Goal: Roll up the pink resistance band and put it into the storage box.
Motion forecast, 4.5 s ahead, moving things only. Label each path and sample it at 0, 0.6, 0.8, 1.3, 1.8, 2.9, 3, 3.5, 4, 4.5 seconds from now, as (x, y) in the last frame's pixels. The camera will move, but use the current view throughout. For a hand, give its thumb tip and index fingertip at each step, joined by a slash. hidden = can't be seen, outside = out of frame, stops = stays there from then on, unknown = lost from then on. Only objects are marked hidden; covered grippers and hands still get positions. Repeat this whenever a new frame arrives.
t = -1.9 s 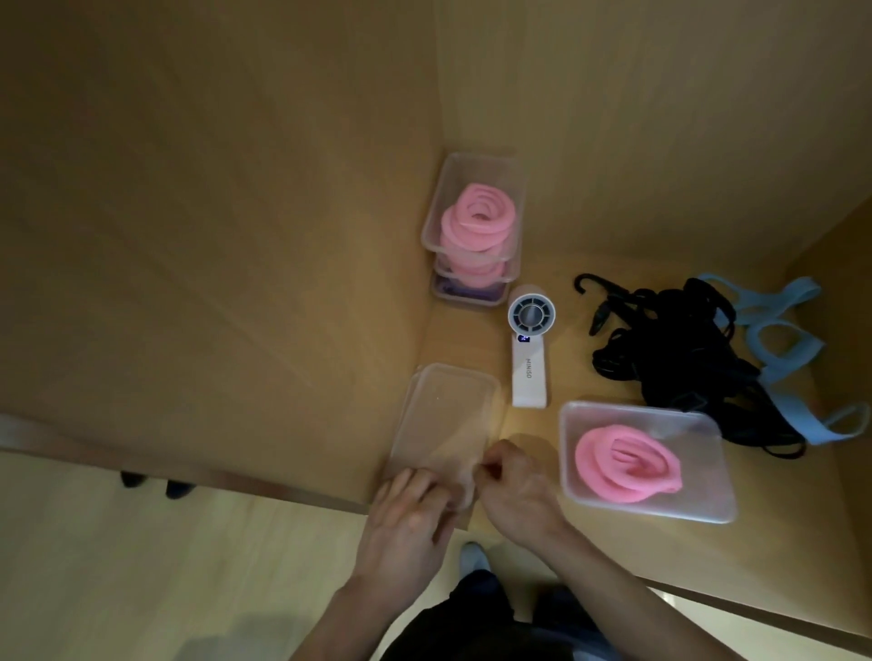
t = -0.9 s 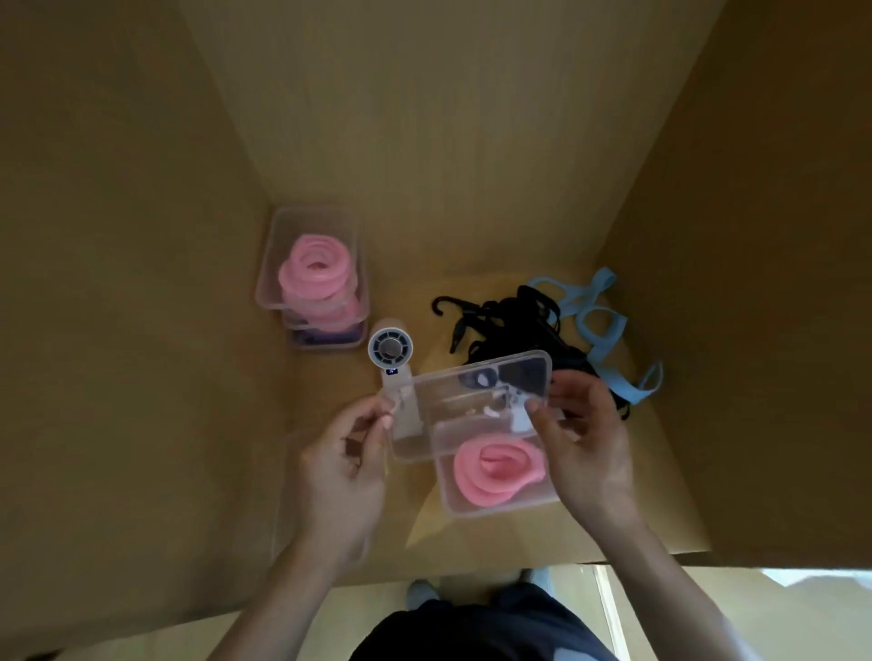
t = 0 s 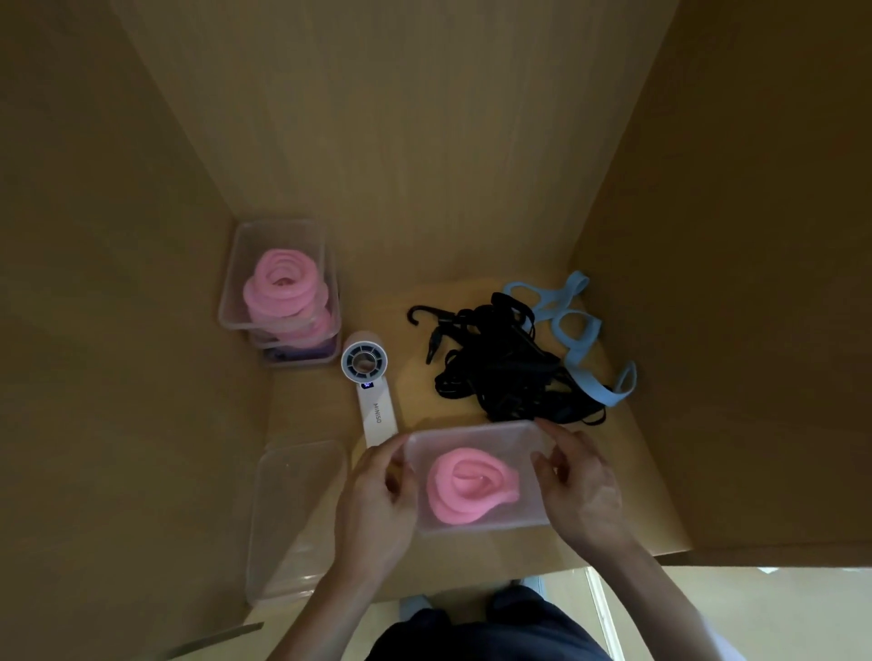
clear plastic lid: (480, 476) (473, 474) (474, 476) (476, 476) (487, 478) (476, 478) (477, 475) (477, 464) (467, 434) (338, 332)
clear plastic storage box: (480, 478) (480, 478) (480, 478) (480, 478) (489, 484) (474, 484) (475, 482) (476, 470) (466, 440) (336, 339)
rolled pink resistance band: (471, 485) (471, 485) (471, 485) (471, 485) (473, 490) (468, 486) (468, 483) (466, 468) (460, 444) (337, 350)
left hand: (407, 468)/(413, 433) (483, 496)/(444, 418) (496, 507)/(447, 414) (504, 530)/(452, 415) (483, 552)/(430, 409) (458, 548)/(415, 411) (460, 542)/(413, 407) (465, 539)/(413, 400) (453, 497)/(410, 386) (356, 392)/(274, 344)
right hand: (541, 454)/(538, 414) (537, 456)/(536, 418) (526, 467)/(530, 412) (519, 459)/(517, 412) (522, 475)/(532, 417) (468, 538)/(477, 458) (469, 538)/(477, 457) (469, 519)/(478, 443) (461, 498)/(466, 408) (392, 313)/(412, 263)

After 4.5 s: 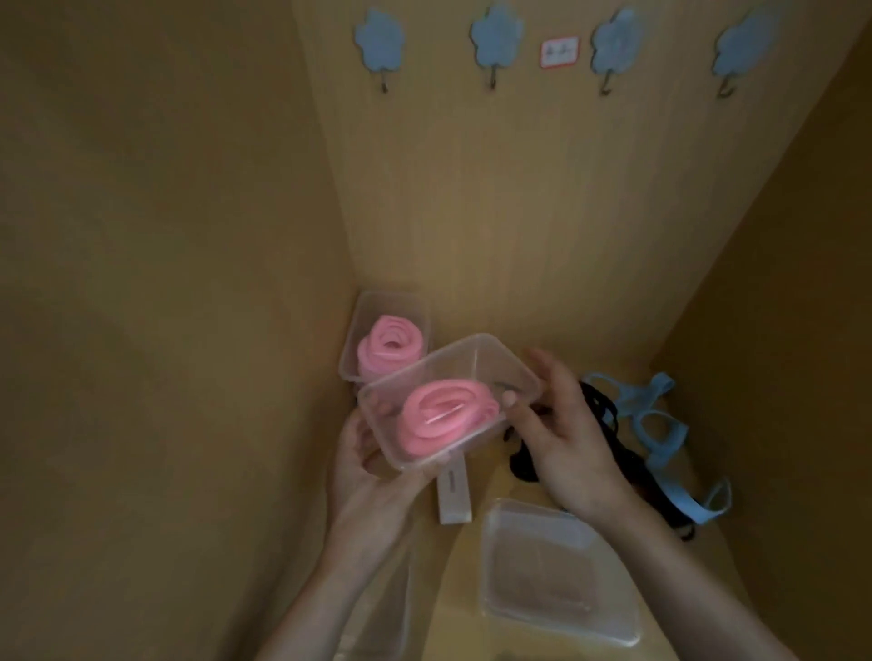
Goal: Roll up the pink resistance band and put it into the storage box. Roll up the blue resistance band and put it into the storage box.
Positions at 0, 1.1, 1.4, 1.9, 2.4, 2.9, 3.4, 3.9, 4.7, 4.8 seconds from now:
clear plastic lid: (448, 399) (379, 312) stops
clear plastic storage box: (448, 406) (379, 321) stops
rolled pink resistance band: (446, 416) (378, 326) stops
blue resistance band: (670, 470) (670, 470) (670, 470) (670, 470) (670, 451) (732, 394) (703, 369) (616, 453) (541, 475) (532, 485)
left hand: (460, 457)/(390, 400) (378, 454)/(343, 404) (373, 551)/(372, 511) (463, 572)/(480, 570) (555, 492)/(582, 488) (622, 418)/(638, 393) (675, 421)/(690, 437) (636, 408)/(662, 427) (556, 479)/(570, 459) (542, 482)/(556, 463)
right hand: (504, 392)/(521, 348) (427, 288)/(428, 260) (472, 402)/(462, 389) (588, 537)/(561, 543) (692, 484)/(684, 478) (767, 341)/(762, 351) (794, 268)/(779, 282) (621, 401)/(614, 405) (650, 414)/(635, 416) (643, 410)/(624, 394)

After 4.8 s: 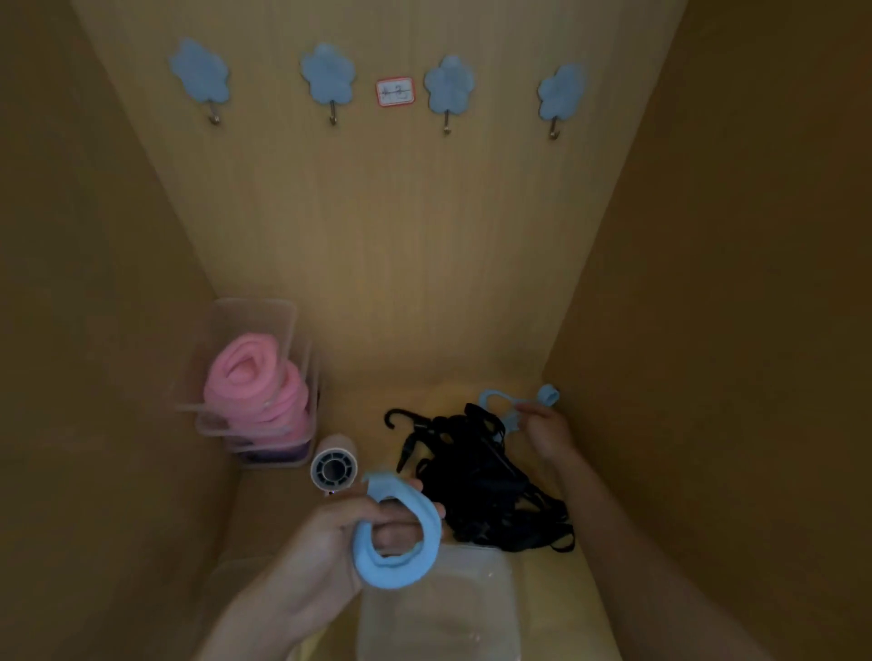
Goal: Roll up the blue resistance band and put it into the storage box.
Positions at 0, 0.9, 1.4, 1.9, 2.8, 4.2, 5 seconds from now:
blue resistance band: (396, 532) (414, 502) (435, 494) (414, 480) (472, 481) (459, 391) (464, 373)
blue resistance band: (519, 405) (563, 379) (452, 444) (487, 468) (484, 400) (488, 312) (473, 352)
left hand: (400, 530)/(426, 501) (420, 468)/(447, 467) (427, 437)/(462, 452) (436, 464)/(454, 437) (487, 427)/(504, 432) (473, 310)/(481, 345) (474, 317)/(490, 338)
right hand: (528, 425)/(512, 411) (577, 316)/(562, 307) (472, 374)/(454, 356) (484, 373)/(456, 354) (491, 295)/(474, 275) (498, 237)/(483, 210) (495, 299)/(485, 272)

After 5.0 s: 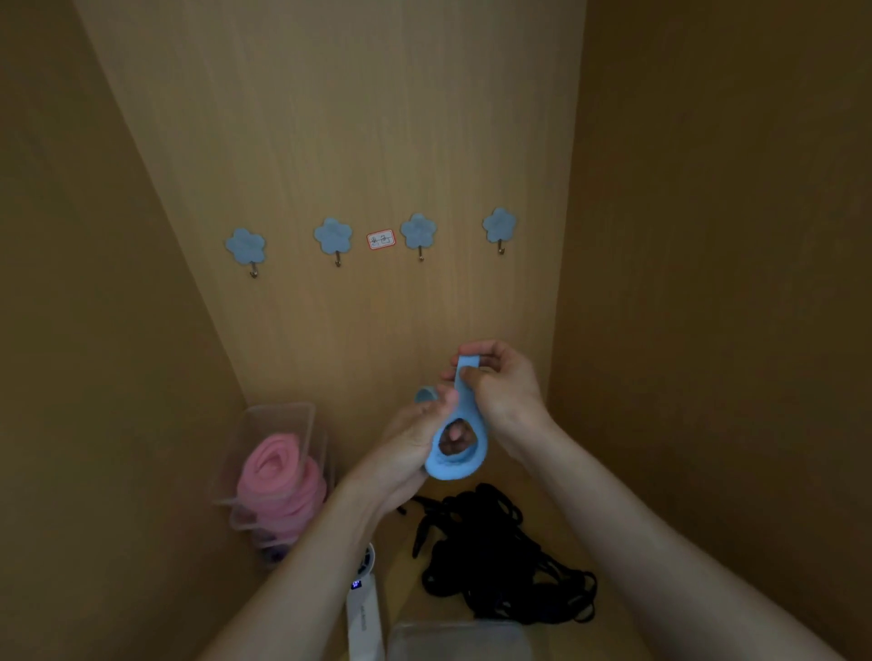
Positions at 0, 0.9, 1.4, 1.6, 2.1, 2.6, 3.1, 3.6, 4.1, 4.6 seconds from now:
blue resistance band: (448, 436) (457, 513) (444, 519) (448, 534) (465, 495) (483, 489) (478, 490) (477, 507) (469, 511) (439, 549)
blue resistance band: (459, 423) (464, 481) (451, 505) (455, 521) (465, 492) (483, 486) (481, 489) (479, 504) (471, 510) (441, 549)
left hand: (454, 392)/(471, 409) (488, 472)/(491, 504) (476, 483)/(480, 510) (476, 504)/(486, 516) (501, 531)/(448, 487) (523, 531)/(496, 476) (513, 534)/(490, 465) (494, 509)/(480, 464) (492, 528)/(480, 464) (444, 528)/(457, 519)
right hand: (469, 376)/(459, 357) (522, 426)/(512, 392) (466, 501)/(457, 473) (486, 493)/(475, 500) (484, 471)/(481, 480) (484, 490)/(468, 488) (480, 500)/(471, 492) (470, 506)/(447, 491) (462, 522)/(436, 500) (470, 555)/(439, 559)

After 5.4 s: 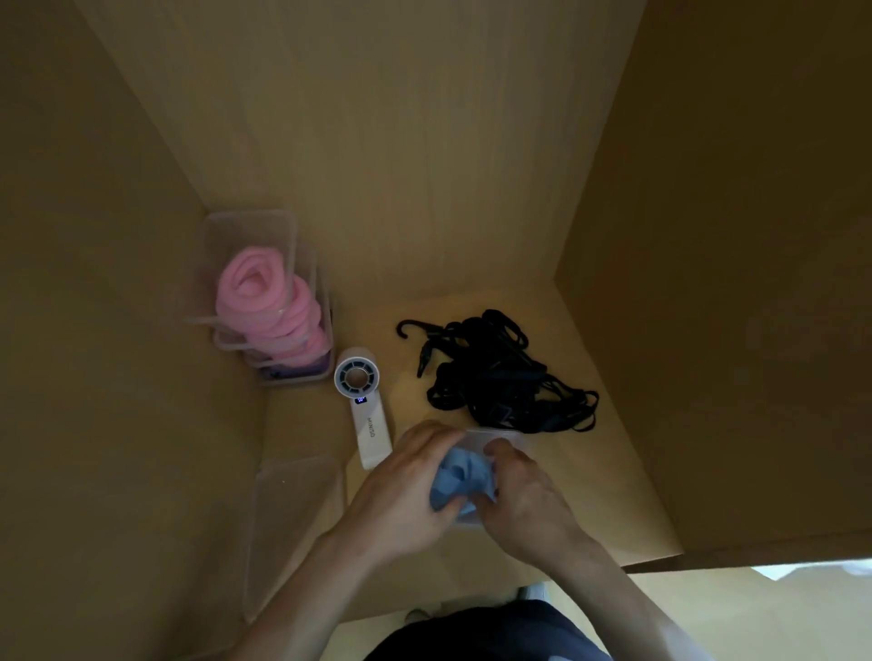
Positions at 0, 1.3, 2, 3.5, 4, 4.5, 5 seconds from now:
clear plastic lid: (293, 532) (294, 532) (282, 530) (423, 419) (466, 467) (463, 476) (455, 484)
left hand: (465, 492)/(464, 429) (334, 621)/(314, 588) (305, 603)/(298, 615) (360, 445)/(330, 447) (400, 452)/(403, 421) (393, 474)/(397, 444) (385, 480)/(387, 454)
right hand: (477, 486)/(480, 456) (325, 554)/(342, 532) (327, 529)/(331, 545) (507, 389)/(500, 388) (540, 468)/(538, 443) (530, 474)/(529, 451) (522, 468)/(516, 453)

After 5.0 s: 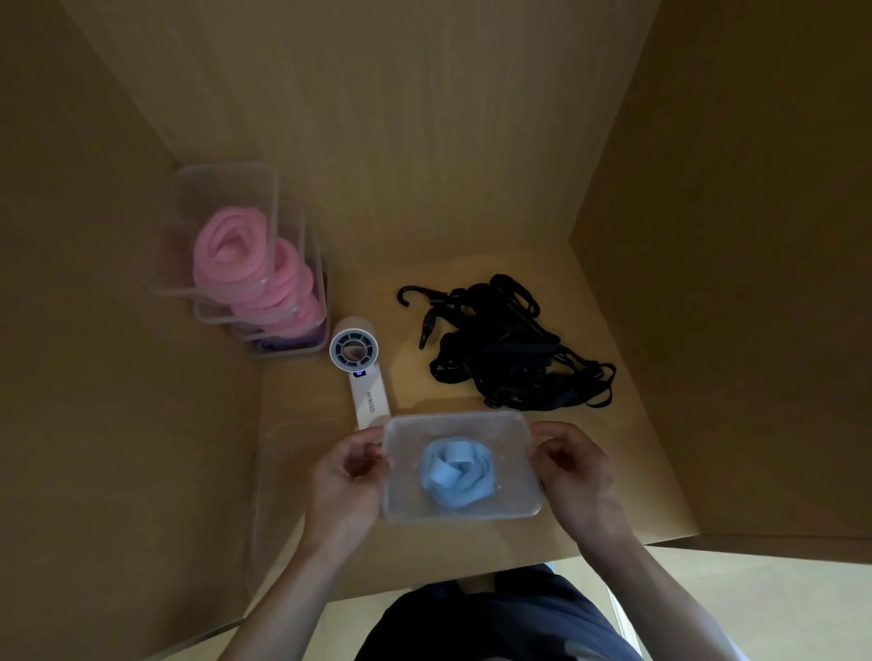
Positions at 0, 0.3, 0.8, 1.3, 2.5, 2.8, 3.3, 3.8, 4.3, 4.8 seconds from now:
blue resistance band: (458, 472) (458, 472) (458, 472) (458, 472) (443, 476) (440, 476) (441, 481) (368, 386) (264, 270) (187, 199)
blue resistance band: (458, 472) (458, 472) (458, 472) (458, 472) (443, 476) (440, 476) (441, 481) (368, 386) (264, 270) (187, 199)
clear plastic storage box: (461, 469) (461, 469) (461, 469) (461, 469) (444, 473) (440, 471) (442, 475) (358, 382) (236, 258) (186, 187)
clear plastic lid: (461, 466) (461, 465) (458, 467) (457, 465) (446, 467) (442, 464) (444, 467) (362, 367) (249, 250) (193, 180)
left hand: (386, 460)/(387, 433) (387, 457)/(385, 431) (445, 465)/(427, 410) (454, 469)/(430, 409) (419, 534)/(364, 431) (430, 532)/(370, 411) (438, 527)/(407, 427) (366, 439)/(321, 373) (259, 359)/(170, 298) (226, 276)/(104, 205)
right hand: (532, 449)/(526, 433) (536, 459)/(524, 430) (492, 457)/(491, 410) (487, 456)/(486, 406) (441, 527)/(447, 453) (442, 529)/(450, 456) (450, 538)/(451, 458) (443, 355)/(443, 309) (324, 176)/(329, 190) (232, 154)/(251, 141)

